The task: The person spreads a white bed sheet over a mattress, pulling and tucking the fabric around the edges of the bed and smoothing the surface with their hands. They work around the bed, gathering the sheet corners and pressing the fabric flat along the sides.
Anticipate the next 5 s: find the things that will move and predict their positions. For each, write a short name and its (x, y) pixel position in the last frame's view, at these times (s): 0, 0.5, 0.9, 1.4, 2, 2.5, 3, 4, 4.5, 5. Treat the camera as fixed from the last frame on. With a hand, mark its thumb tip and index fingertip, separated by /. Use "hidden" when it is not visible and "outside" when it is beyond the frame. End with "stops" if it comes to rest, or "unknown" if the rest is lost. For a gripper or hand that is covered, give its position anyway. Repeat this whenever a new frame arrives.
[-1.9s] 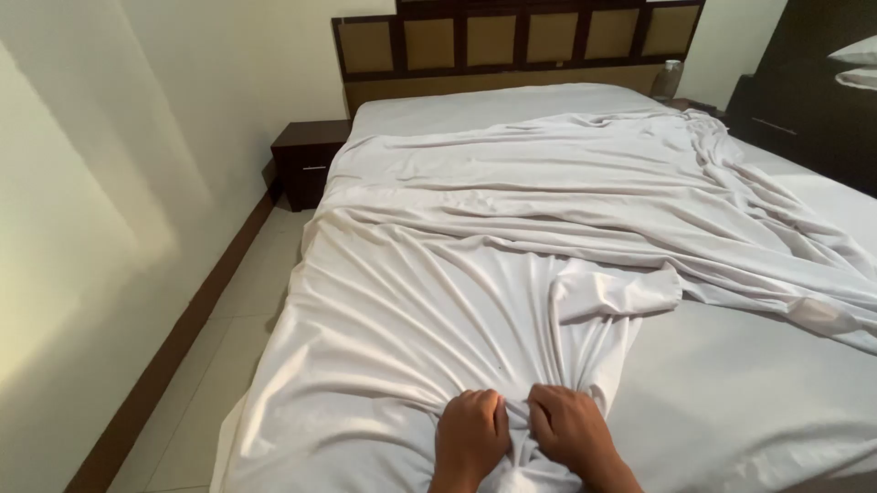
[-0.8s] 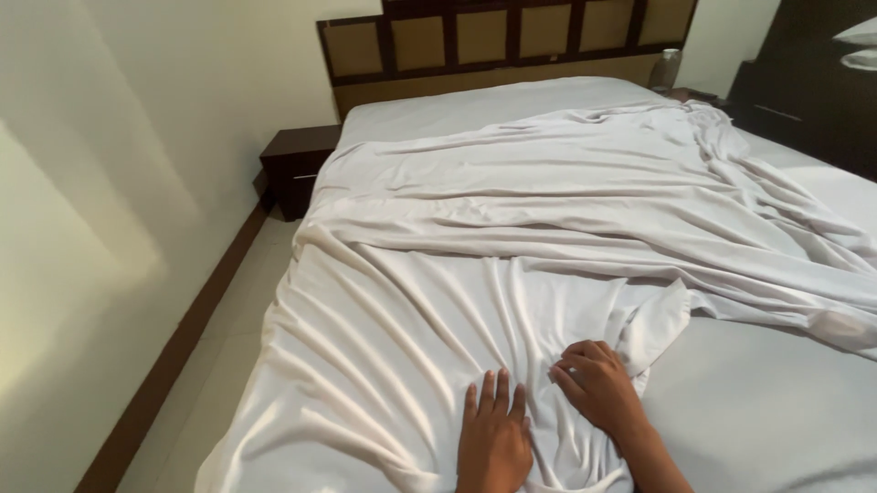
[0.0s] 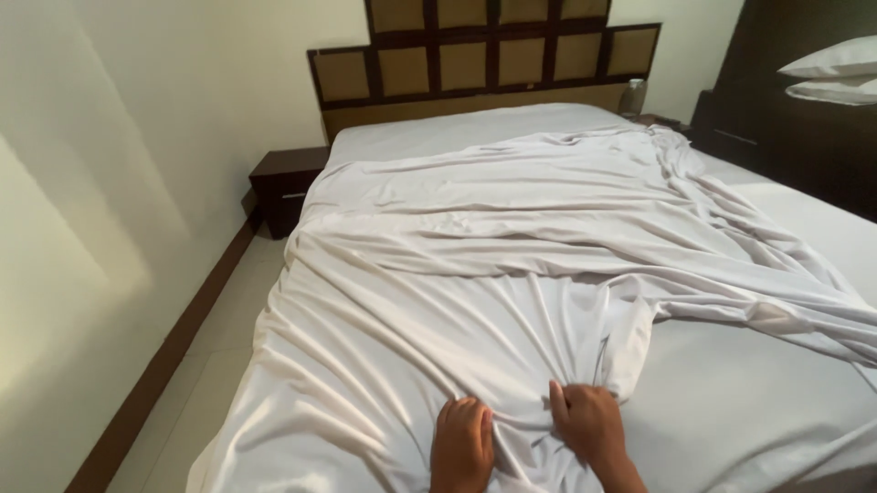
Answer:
white bed sheet: (500, 263) (504, 274) (505, 282) (504, 282) (508, 274) (521, 284) (526, 301) (539, 279) (541, 291) (542, 291)
left hand: (488, 411)/(486, 416) (479, 455)/(479, 460) (459, 490)/outside (524, 467)/(520, 458) (594, 452)/(575, 407) (597, 447)/(591, 422) (588, 476)/(590, 471) (660, 422)/(641, 383) (653, 419)/(651, 415) (666, 439)/(667, 442)
right hand: (553, 384)/(561, 410) (559, 436)/(556, 457) (552, 468)/(557, 480) (581, 399)/(578, 384) (595, 382)/(608, 396) (618, 382)/(629, 406) (626, 427)/(636, 453) (668, 380)/(681, 391) (702, 386)/(708, 411) (717, 419)/(717, 444)

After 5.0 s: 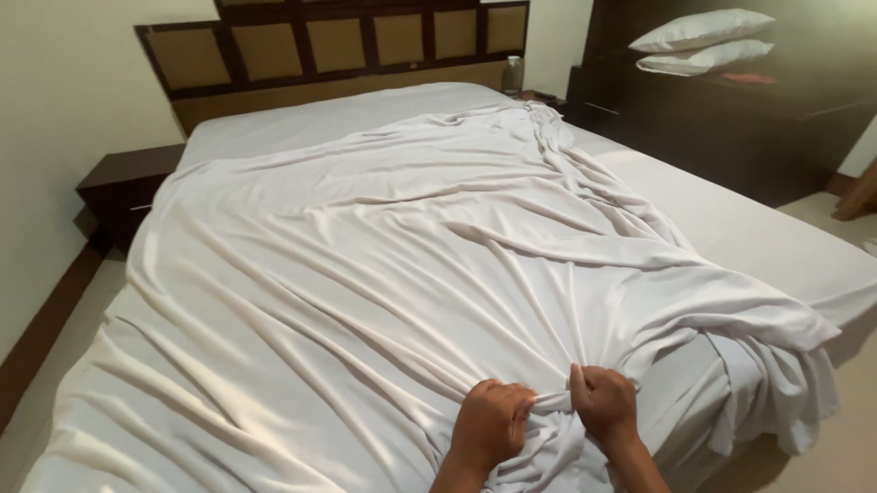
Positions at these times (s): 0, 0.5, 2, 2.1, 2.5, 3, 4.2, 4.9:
white bed sheet: (411, 274) (423, 271) (406, 272) (401, 264) (380, 264) (394, 234) stops
left hand: (530, 398)/(533, 400) (549, 401)/(546, 406) (511, 471)/(480, 436) (506, 477)/(475, 430) outside/(449, 485) outside/(451, 467) outside outside
right hand: (575, 365)/(577, 388) (601, 380)/(615, 402) unknown

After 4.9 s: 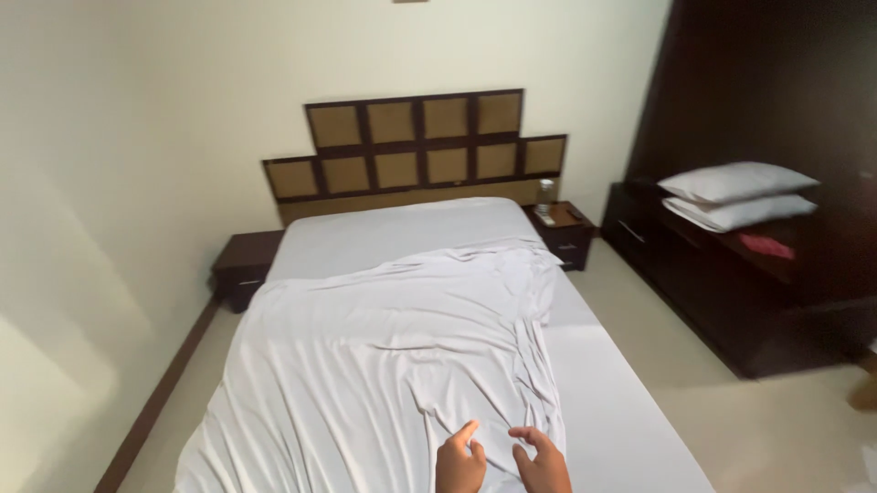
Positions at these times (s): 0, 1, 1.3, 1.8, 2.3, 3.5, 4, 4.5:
left hand: (475, 440)/(476, 421) outside/(507, 468) outside/(544, 487) (627, 492)/(612, 468) outside/(633, 476) (726, 407)/(696, 393) (743, 401)/(714, 386) (709, 401)/(681, 389)
right hand: (516, 449)/(514, 433) (546, 476)/(536, 460) outside/(573, 481) (675, 479)/(658, 457) (709, 460)/(693, 433) (747, 376)/(729, 351) (752, 381)/(733, 358) (725, 372)/(706, 351)

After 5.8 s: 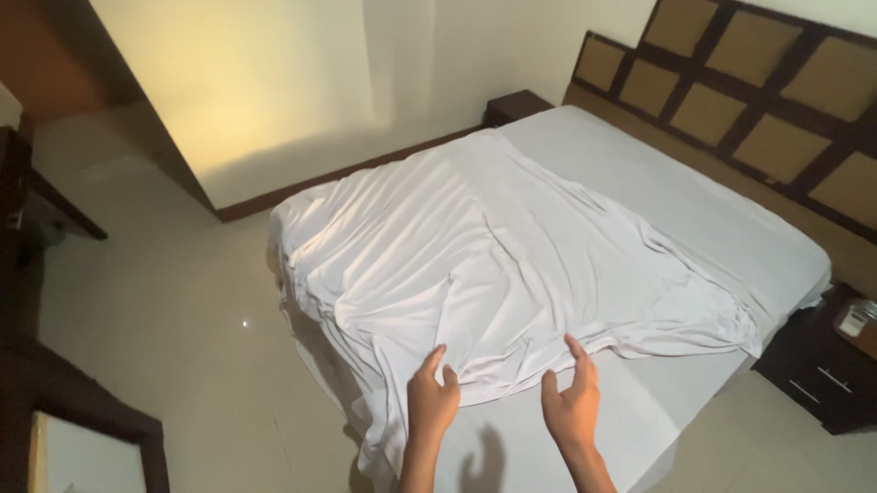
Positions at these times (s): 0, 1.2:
left hand: (448, 368)/(443, 347) (416, 357)/(410, 346)
right hand: (549, 372)/(566, 335) (459, 338)/(461, 315)

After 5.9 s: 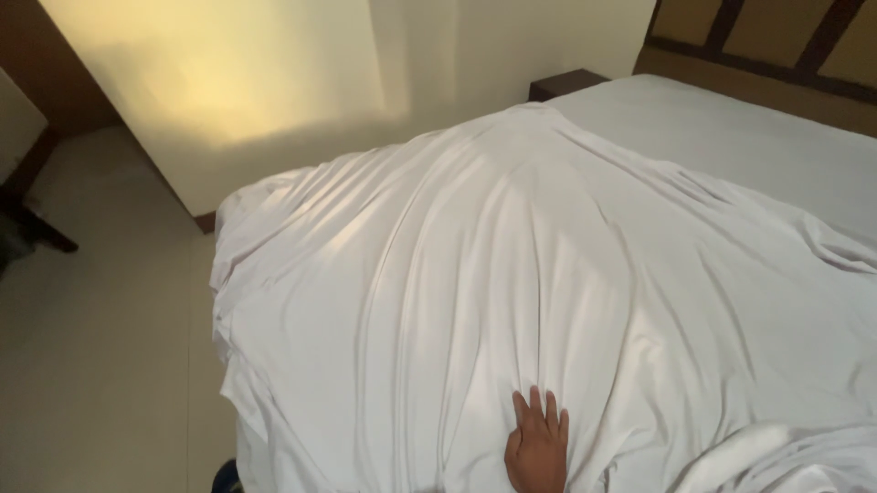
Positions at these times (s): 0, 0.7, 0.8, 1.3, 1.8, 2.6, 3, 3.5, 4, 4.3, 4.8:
white bed sheet: (514, 294) (522, 314) (518, 315) (524, 322) (523, 324) (527, 333) (524, 330) (528, 335) (532, 334) (534, 344) (532, 337)
right hand: (521, 430)/(519, 394) (575, 454)/(552, 421) (571, 455)/(554, 434) (578, 460)/(562, 447) (599, 463)/(592, 464) (577, 485)/(543, 467) (594, 486)/(572, 472) outside/(587, 488) (609, 491)/(594, 481) (640, 479)/(611, 442) (633, 479)/(623, 457)

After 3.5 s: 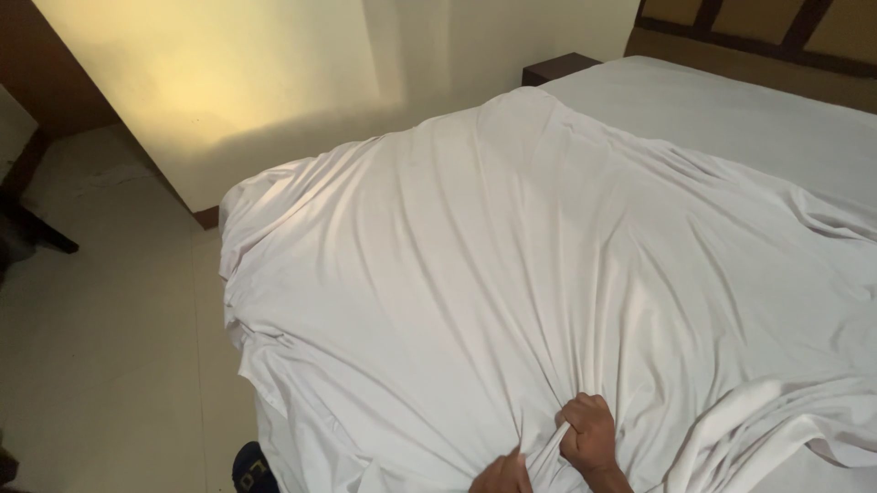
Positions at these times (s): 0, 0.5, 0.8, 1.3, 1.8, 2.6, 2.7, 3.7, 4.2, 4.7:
left hand: (521, 457)/(520, 449) (534, 472)/(533, 460) (540, 472)/(520, 435) (581, 480)/(576, 439) (591, 487)/(593, 456) (417, 451)/(387, 422) (419, 453)/(390, 422) (432, 462)/(430, 468) unknown
right hand: (574, 429)/(564, 425) (584, 428)/(571, 420) (611, 416)/(586, 385) (605, 417)/(597, 398) (610, 419)/(614, 414) (444, 480)/(448, 434) (442, 476)/(445, 436) (470, 459)/(480, 471) (510, 457)/(524, 471) (518, 445)/(512, 427)

